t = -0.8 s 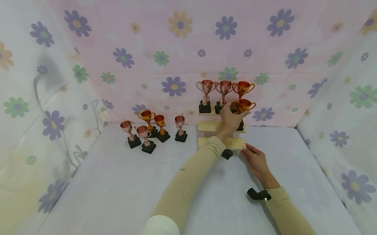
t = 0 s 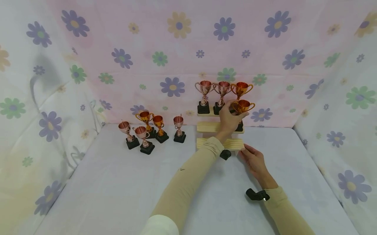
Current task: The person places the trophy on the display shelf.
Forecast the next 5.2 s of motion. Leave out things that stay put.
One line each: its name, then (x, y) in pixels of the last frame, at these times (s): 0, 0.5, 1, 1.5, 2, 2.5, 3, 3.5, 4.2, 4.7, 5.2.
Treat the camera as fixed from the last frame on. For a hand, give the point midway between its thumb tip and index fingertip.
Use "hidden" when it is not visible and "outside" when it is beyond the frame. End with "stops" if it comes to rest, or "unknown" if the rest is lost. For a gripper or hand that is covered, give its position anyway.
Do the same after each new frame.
rose-gold trophy with black base: (128, 135) (128, 135) (128, 135) (128, 135) (128, 135) (128, 135) (128, 135) (128, 136) (127, 138) (122, 141) (116, 149)
left hand: (240, 107) (232, 113) (207, 135) (165, 165) (121, 151) (111, 129) (118, 126) (122, 128) (122, 133) (116, 135) (110, 142)

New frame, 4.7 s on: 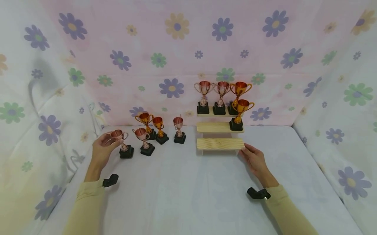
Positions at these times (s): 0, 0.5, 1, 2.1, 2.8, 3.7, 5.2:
rose-gold trophy with black base: (123, 144) (116, 152) (120, 155) (175, 156) (205, 144) (221, 120) (223, 116)
left hand: (115, 137) (110, 144) (114, 147) (172, 147) (204, 137) (219, 112) (222, 108)

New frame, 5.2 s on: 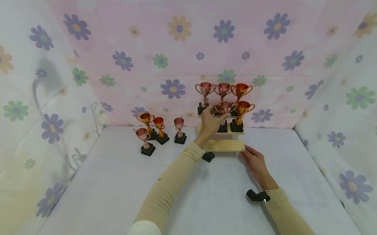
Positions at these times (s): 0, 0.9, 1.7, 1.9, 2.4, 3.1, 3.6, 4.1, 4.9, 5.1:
rose-gold trophy with black base: (145, 142) (145, 142) (145, 142) (145, 142) (145, 142) (146, 142) (146, 143) (146, 144) (149, 143) (153, 143)
left hand: (222, 109) (198, 127) (150, 157) (135, 151) (126, 136) (135, 131) (140, 136) (140, 137) (142, 134) (146, 134)

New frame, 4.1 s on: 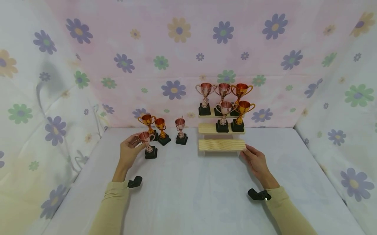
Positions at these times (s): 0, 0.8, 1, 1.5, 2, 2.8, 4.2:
rose-gold trophy with black base: (148, 145) (151, 144) (155, 144) (169, 146) (185, 144) (204, 129) (207, 119)
left hand: (142, 138) (143, 135) (148, 135) (164, 137) (181, 135) (202, 119) (204, 110)

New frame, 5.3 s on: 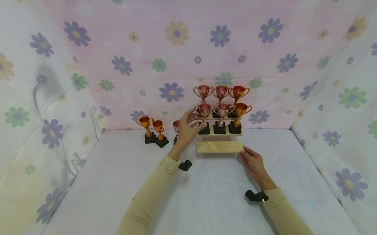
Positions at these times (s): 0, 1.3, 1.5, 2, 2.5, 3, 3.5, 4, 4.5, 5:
rose-gold trophy with black base: (177, 131) (177, 131) (177, 131) (177, 131) (179, 133) (181, 133) (180, 135) (182, 143) (187, 149) (210, 148)
left hand: (196, 116) (170, 140) (172, 134) (175, 126) (176, 124) (177, 125) (175, 127) (178, 134) (185, 140) (209, 140)

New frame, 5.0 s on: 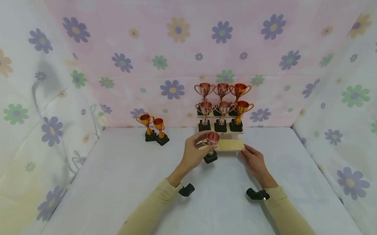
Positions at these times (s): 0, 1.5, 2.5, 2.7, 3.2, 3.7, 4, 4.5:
rose-gold trophy with black base: (211, 147) (236, 133) (240, 134) stops
left hand: (210, 138) (236, 124) (237, 126) (233, 128) (214, 144) (178, 157) (152, 146) (133, 135)

